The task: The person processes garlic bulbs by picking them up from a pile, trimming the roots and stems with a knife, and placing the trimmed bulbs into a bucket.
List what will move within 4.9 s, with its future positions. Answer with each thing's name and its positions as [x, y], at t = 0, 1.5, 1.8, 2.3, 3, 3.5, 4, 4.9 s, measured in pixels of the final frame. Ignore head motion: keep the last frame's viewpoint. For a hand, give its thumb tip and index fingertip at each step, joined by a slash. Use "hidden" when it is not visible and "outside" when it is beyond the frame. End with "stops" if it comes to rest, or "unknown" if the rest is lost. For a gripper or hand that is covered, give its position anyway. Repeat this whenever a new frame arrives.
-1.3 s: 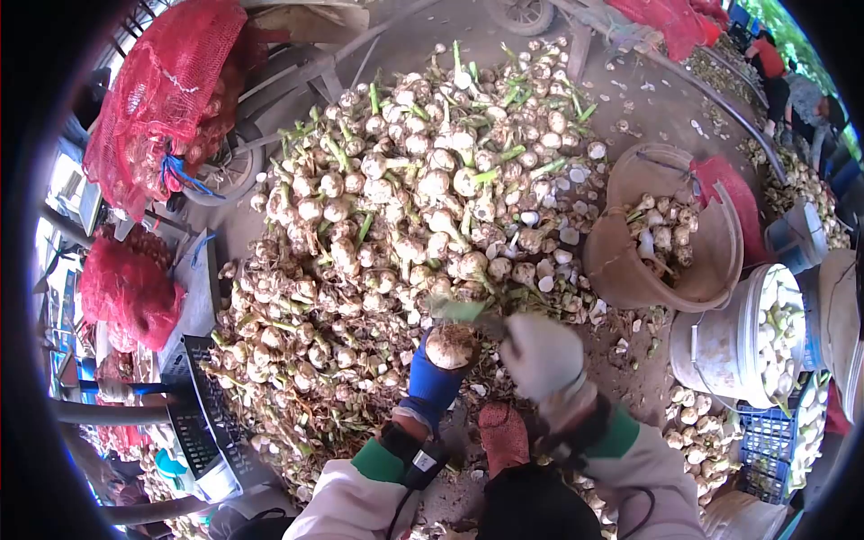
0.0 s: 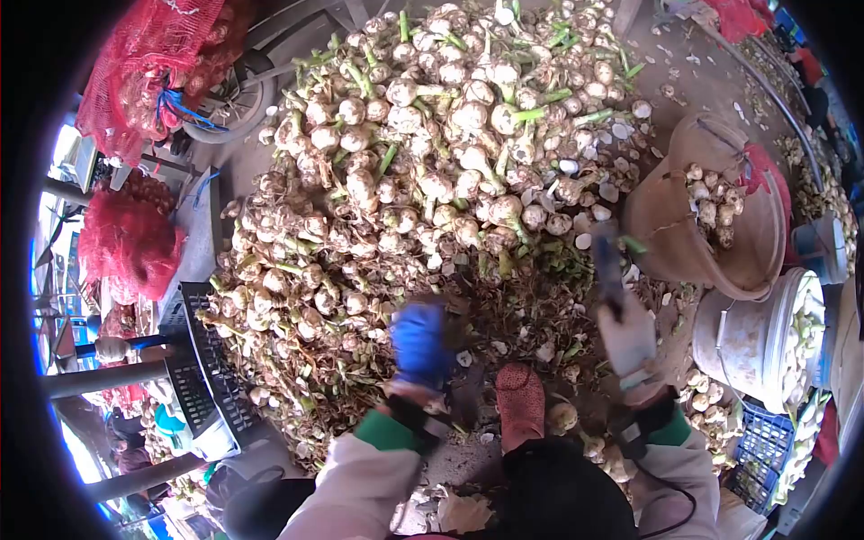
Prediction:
broad-bladed knife: [609, 267] [539, 315] [534, 242] [596, 278] [659, 299] [567, 268] [458, 342] [577, 300]
garlic bulb: hidden [500, 319] [485, 314] [493, 316] [550, 353] hidden hidden hidden
garlic bulb: hidden hidden hidden hidden hidden [521, 281] [477, 300] [492, 301]
left hand: [459, 338]/[455, 318] [501, 338]/[511, 322] [504, 324]/[494, 297] [498, 312]/[492, 293] [530, 346]/[542, 336] [477, 285]/[502, 271] [494, 317]/[494, 300] [540, 346]/[538, 309]
right hand: [605, 305]/[609, 295] [540, 347]/[529, 332] [550, 292]/[545, 275] [587, 323]/[592, 314] [644, 339]/[642, 328] [570, 298]/[562, 297] [524, 340]/[526, 324] [591, 328]/[592, 320]

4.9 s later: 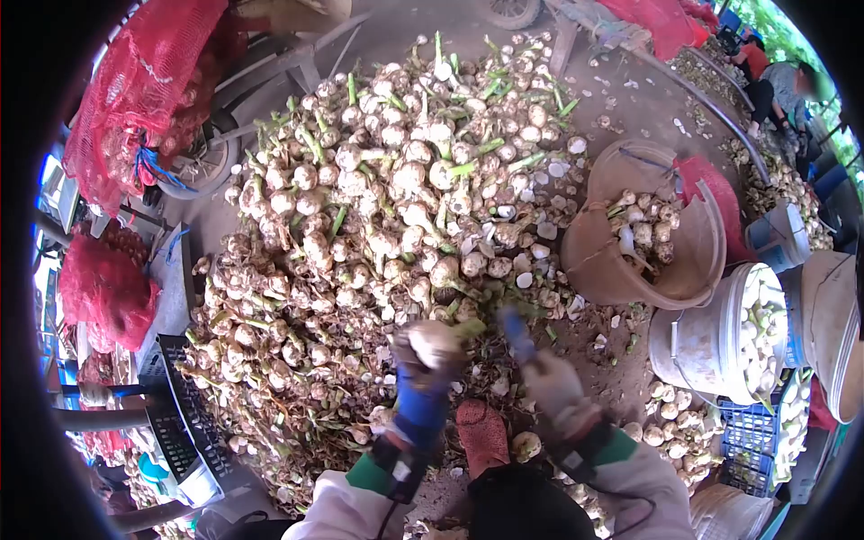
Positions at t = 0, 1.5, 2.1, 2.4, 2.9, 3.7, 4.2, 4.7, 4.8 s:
broad-bladed knife: [517, 335] [472, 289] [471, 294] [577, 306] [487, 307] [518, 291] [515, 312] [512, 281] [506, 297]
garlic bulb: hidden hidden hidden hidden [487, 361] [447, 355] [456, 367] [464, 367] [459, 362]
left hand: [478, 378]/[475, 347] [448, 356]/[436, 328] [444, 356]/[437, 338] [495, 359]/[495, 337] [489, 362]/[481, 328] [459, 357]/[442, 331] [458, 370]/[454, 341] [480, 369]/[478, 344] [479, 368]/[473, 342]
right hand: [533, 358]/[534, 351] [491, 318]/[498, 309] [500, 332]/[505, 326] [568, 335]/[572, 330] [494, 341]/[490, 340] [536, 322]/[542, 318] [523, 348]/[528, 338] [514, 329]/[510, 318] [522, 334]/[518, 320]

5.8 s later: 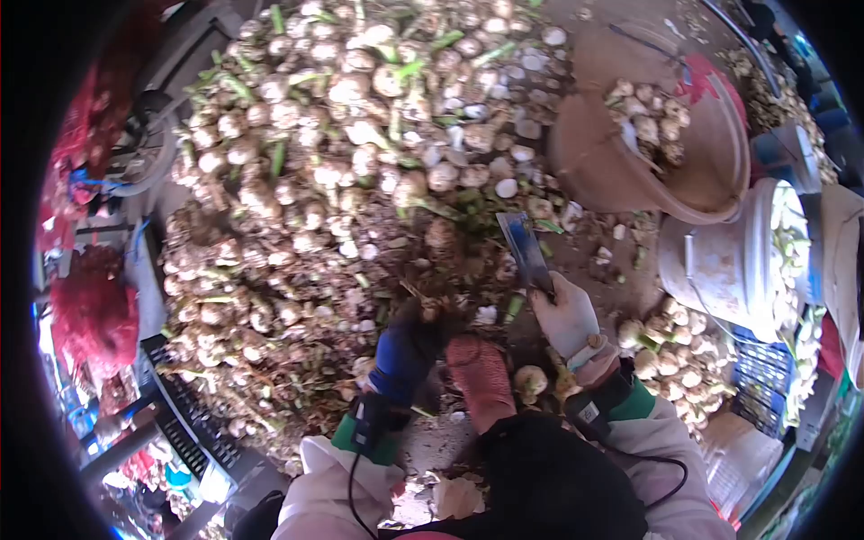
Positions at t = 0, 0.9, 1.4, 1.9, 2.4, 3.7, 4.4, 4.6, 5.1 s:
broad-bladed knife: [525, 252] [513, 273] [488, 222] [386, 336] [477, 267] [499, 263] [357, 321] [388, 302] [573, 203]
garlic bulb: hidden hidden [479, 281] [419, 288] [429, 284] hidden hidden hidden hidden
garlic bulb: [410, 189] [410, 189] [410, 189] [410, 189] [410, 189] [422, 276] [405, 261] [403, 261] hidden
garlic bulb: [439, 236] [439, 236] [439, 236] [439, 236] [439, 236] [439, 236] [439, 236] [439, 236] [443, 256]
left hand: [428, 310]/[447, 296] [400, 375]/[380, 351] [488, 301]/[473, 267] [447, 299]/[444, 289] [443, 302]/[436, 284] [431, 277]/[428, 265] [431, 283]/[422, 266] [429, 295]/[419, 277] [499, 273]/[480, 235]
right hand: [534, 291]/[531, 282] [517, 309]/[515, 301] [491, 259]/[475, 257] [458, 323]/[457, 308] [483, 298]/[479, 294] [501, 273]/[507, 265] [442, 304]/[443, 289] [452, 303]/[452, 282] [574, 243]/[580, 234]

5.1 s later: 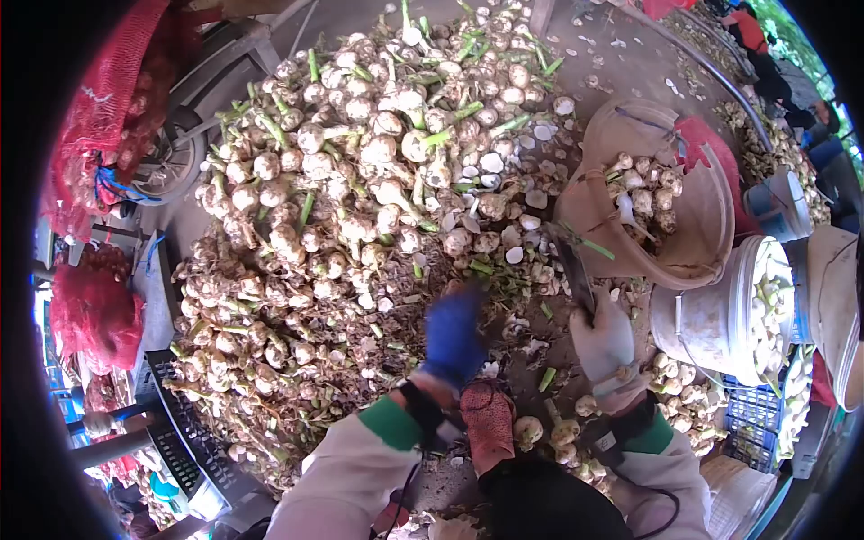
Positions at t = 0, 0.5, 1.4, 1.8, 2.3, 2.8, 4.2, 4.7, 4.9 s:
broad-bladed knife: [574, 274] [476, 283] [484, 276] [557, 306] [510, 286] [382, 374] [457, 282] [547, 287] [517, 311]
garlic bulb: [457, 314] [462, 340] [425, 339] [497, 378] hidden hidden hidden hidden hidden
garlic bulb: hidden hidden hidden hidden [417, 279] [430, 333] [452, 375] hidden hidden
left hand: [506, 333]/[491, 299] [486, 359]/[469, 321] [439, 350]/[428, 326] [467, 360]/[463, 333] [422, 295]/[409, 249] [429, 344]/[424, 319] [469, 379]/[466, 361] [449, 318]/[445, 291] [381, 275]/[375, 268]
right hand: [573, 309]/[578, 301] [491, 325]/[489, 311] [476, 331]/[475, 317] [553, 343]/[547, 335] [505, 329]/[501, 321] [442, 376]/[444, 356] [476, 339]/[476, 317] [552, 320]/[551, 313] [528, 339]/[527, 329]

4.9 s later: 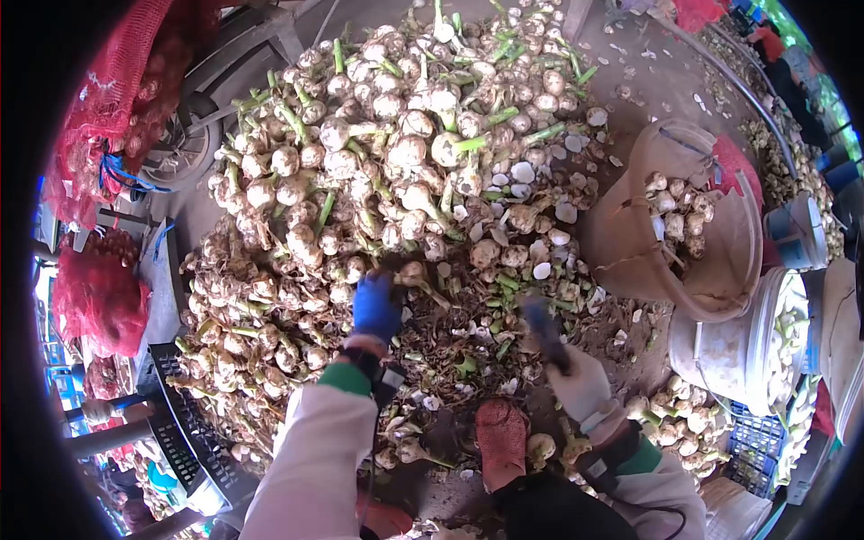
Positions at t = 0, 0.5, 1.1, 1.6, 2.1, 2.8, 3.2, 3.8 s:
broad-bladed knife: [544, 332] [510, 334] [509, 309] [413, 397] [558, 319] [483, 326] [569, 308] [504, 353]
garlic bulb: hidden [461, 349] [493, 383] [455, 350] hidden hidden hidden hidden
garlic bulb: [412, 274] [412, 274] [412, 274] [412, 274] [412, 274] [460, 354] [456, 368] [424, 371]
left hand: [403, 284]/[397, 276] [476, 357]/[478, 344] [515, 415]/[504, 358] [454, 367]/[457, 348] [518, 389]/[525, 364] [488, 361]/[469, 331] [470, 352]/[457, 333] [449, 360]/[448, 343]
right hand: [553, 362]/[553, 350] [524, 362]/[526, 356] [507, 354]/[507, 339] [480, 397]/[480, 381] [571, 350]/[576, 348] [523, 353]/[534, 347] [561, 317]/[569, 320] [519, 378]/[517, 362]

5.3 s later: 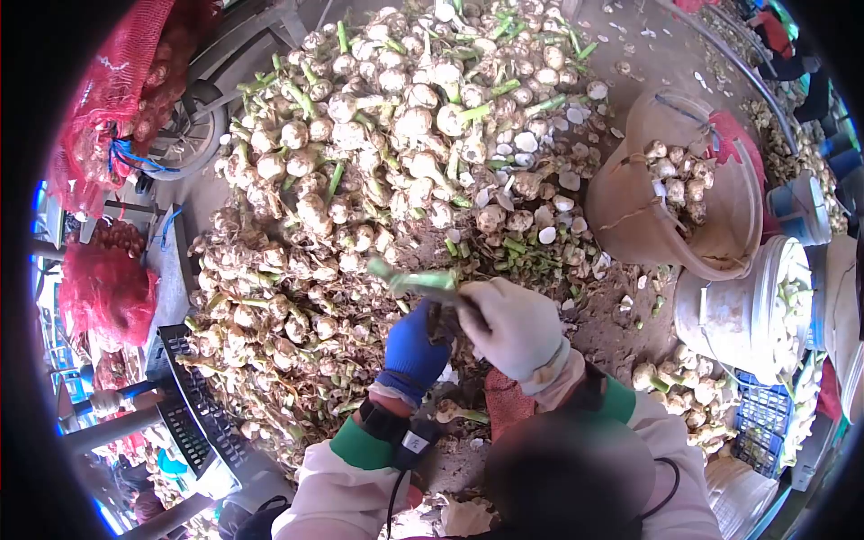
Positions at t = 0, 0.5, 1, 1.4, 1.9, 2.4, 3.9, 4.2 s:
broad-bladed knife: [425, 288] [440, 269] [385, 355] [538, 225] [422, 286] [494, 246] [477, 268] [474, 287]
garlic bulb: [443, 323] [441, 333] [434, 305] hidden hidden hidden hidden hidden
garlic bulb: [447, 410] [447, 410] [447, 410] [447, 410] [420, 321] [451, 313] [481, 321] [472, 317]
left hand: [447, 318]/[443, 310] [458, 350]/[461, 328] [452, 347]/[454, 334] [514, 426]/[515, 398] [437, 314]/[426, 306] [448, 312]/[452, 290] [479, 332]/[478, 295] [477, 327]/[476, 300]
right hand: [469, 308]/[474, 297] [453, 312]/[449, 312] [450, 343]/[450, 331] [544, 266]/[548, 262] [469, 307]/[476, 299] [491, 289]/[486, 284] [490, 308]/[492, 291] [499, 317]/[495, 299]

